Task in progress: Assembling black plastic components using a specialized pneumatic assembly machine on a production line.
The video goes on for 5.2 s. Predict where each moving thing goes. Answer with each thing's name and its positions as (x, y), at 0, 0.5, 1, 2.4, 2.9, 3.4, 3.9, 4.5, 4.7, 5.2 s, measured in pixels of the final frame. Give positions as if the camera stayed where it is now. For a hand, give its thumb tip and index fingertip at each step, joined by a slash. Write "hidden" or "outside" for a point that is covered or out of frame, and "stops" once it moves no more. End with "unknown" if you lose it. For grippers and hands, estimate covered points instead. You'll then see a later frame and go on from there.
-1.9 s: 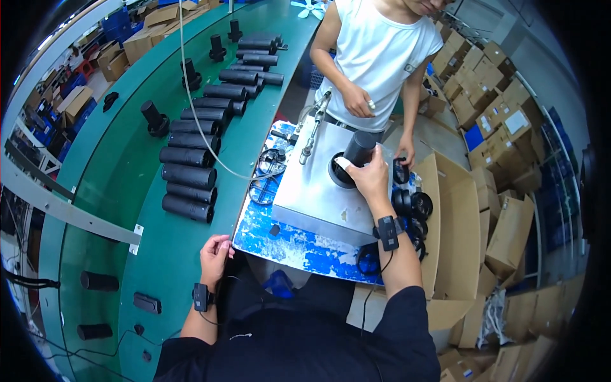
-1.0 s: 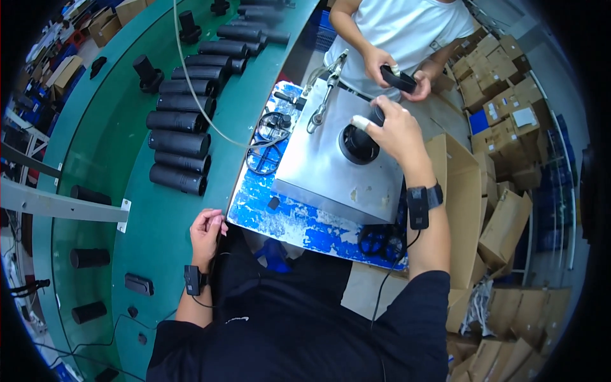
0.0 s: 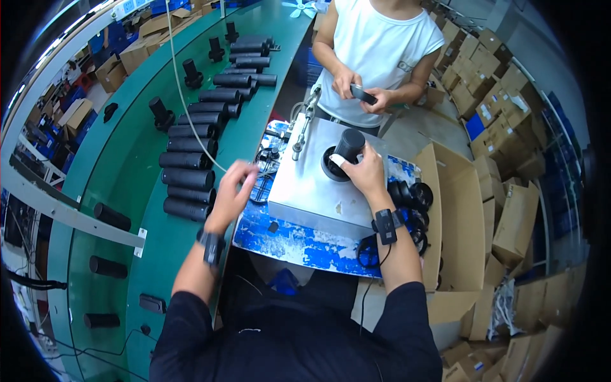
black plastic tube: (347, 150) (338, 147) (428, 134) (139, 142) stops
black plastic tube: (113, 217) (113, 217) (113, 217) (113, 217) (121, 194) (300, 258) (325, 253) (326, 250) (327, 252) (353, 218)
round black plastic base: (337, 165) (337, 165) (365, 126) (147, 153) stops
left hand: (255, 176)/(258, 173) (262, 130)/(256, 125) (221, 257)/(214, 239) (133, 168)/(120, 154) (129, 197)/(119, 176) (261, 260)/(261, 237) (226, 250)/(228, 247) stops
right hand: (335, 159)/(353, 146) (328, 159)/(343, 145) (403, 152)/(420, 109) (284, 250)/(281, 248) (282, 250)/(280, 245) (288, 271)/(297, 246) (306, 257)/(321, 244) (307, 256)/(317, 245) (308, 259)/(318, 246) (337, 229)/(350, 206)

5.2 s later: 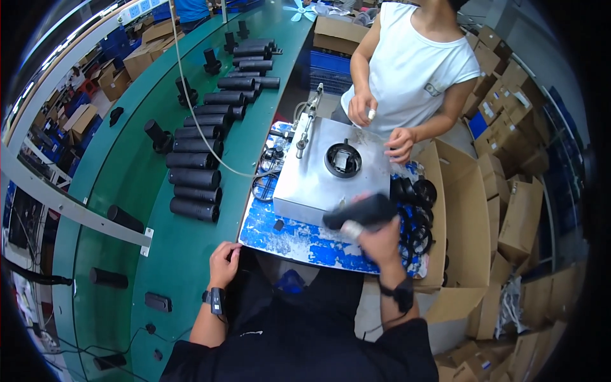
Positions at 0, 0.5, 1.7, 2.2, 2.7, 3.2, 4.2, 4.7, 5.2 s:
black plastic tube: (361, 212) (361, 139) (353, 146) (347, 147) (316, 181) (133, 139) (152, 132) stops
black plastic tube: (125, 219) (125, 219) (125, 219) (125, 219) (125, 219) hidden hidden (180, 231) (314, 220)
round black plastic base: (343, 160) (343, 160) (343, 160) (343, 160) (264, 194) (144, 156) (159, 142) stops
left hand: (237, 249)/(239, 246) (238, 249)/(240, 246) (276, 146)/(276, 142) (275, 131)/(270, 124) (237, 257)/(226, 233) (141, 139)/(124, 125) (144, 175)/(140, 167) (202, 194)/(199, 162) (274, 231)/(280, 219)
right hand: (345, 224)/(358, 201) (351, 143)/(366, 135) (343, 160)/(356, 144) (337, 160)/(350, 146) (305, 211)/(310, 160) (284, 245)/(281, 234) (287, 242)/(285, 240) (247, 235)/(250, 202) (311, 219)/(299, 204)

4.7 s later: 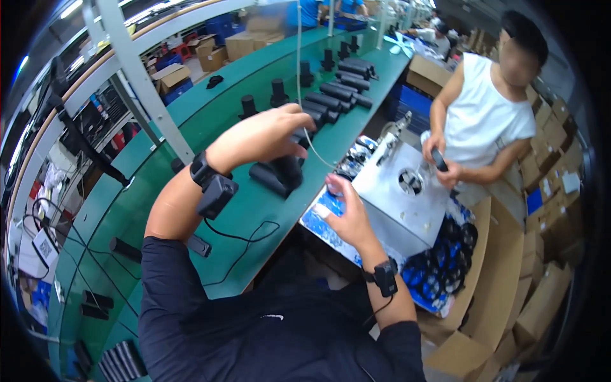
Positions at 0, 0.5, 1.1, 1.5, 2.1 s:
black plastic tube: (284, 164) (378, 213) (369, 243) (375, 247) (373, 252)
left hand: (302, 154)/(308, 129) (341, 213)/(347, 208) (307, 236)/(309, 222) (287, 219)/(289, 218) (281, 223)/(284, 222)
right hand: (320, 206)/(331, 181) (376, 212)/(368, 201) (355, 250)/(367, 238) (360, 254)/(374, 242) (357, 260)/(371, 246)

